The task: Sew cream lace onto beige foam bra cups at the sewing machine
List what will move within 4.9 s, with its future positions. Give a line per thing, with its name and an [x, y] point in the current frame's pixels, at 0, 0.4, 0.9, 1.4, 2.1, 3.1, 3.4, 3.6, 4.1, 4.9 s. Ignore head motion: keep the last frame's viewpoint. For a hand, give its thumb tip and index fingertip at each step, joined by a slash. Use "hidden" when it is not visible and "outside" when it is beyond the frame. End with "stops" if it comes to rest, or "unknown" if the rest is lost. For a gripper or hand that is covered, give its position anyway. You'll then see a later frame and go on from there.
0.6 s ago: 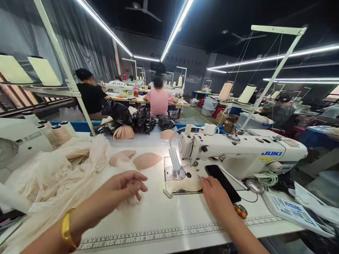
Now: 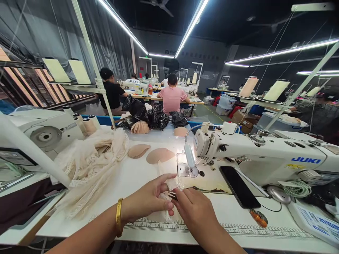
dark metal thread snips: [171, 195] [215, 190] [226, 194] stops
cream lace piece: [166, 174] [123, 163] [128, 168] stops
cream lace piece: [165, 215] [172, 179] [178, 190] [183, 210] [169, 199] [170, 203] [167, 206] [171, 185] [167, 168] [179, 174]
thin beige cup piece: hidden hidden hidden hidden [143, 149] [170, 192] [170, 197] [171, 185] [183, 180] [189, 179]
left hand: [177, 209]/[179, 177] [136, 158]/[137, 148] [173, 208]/[172, 214] [181, 191]/[176, 191] [143, 151]/[145, 151] [171, 182]/[171, 177] [177, 206]/[183, 188] [171, 179]/[166, 174] [174, 189]/[175, 192] [180, 180]/[183, 185]
right hand: [176, 196]/[174, 198] [213, 190]/[213, 187] [176, 201]/[172, 199] [187, 191]/[188, 198] [183, 180]/[184, 188] [182, 184]/[180, 180] [184, 190]/[179, 180] [191, 176]/[186, 167] [191, 181]/[187, 187] [200, 184]/[190, 185]

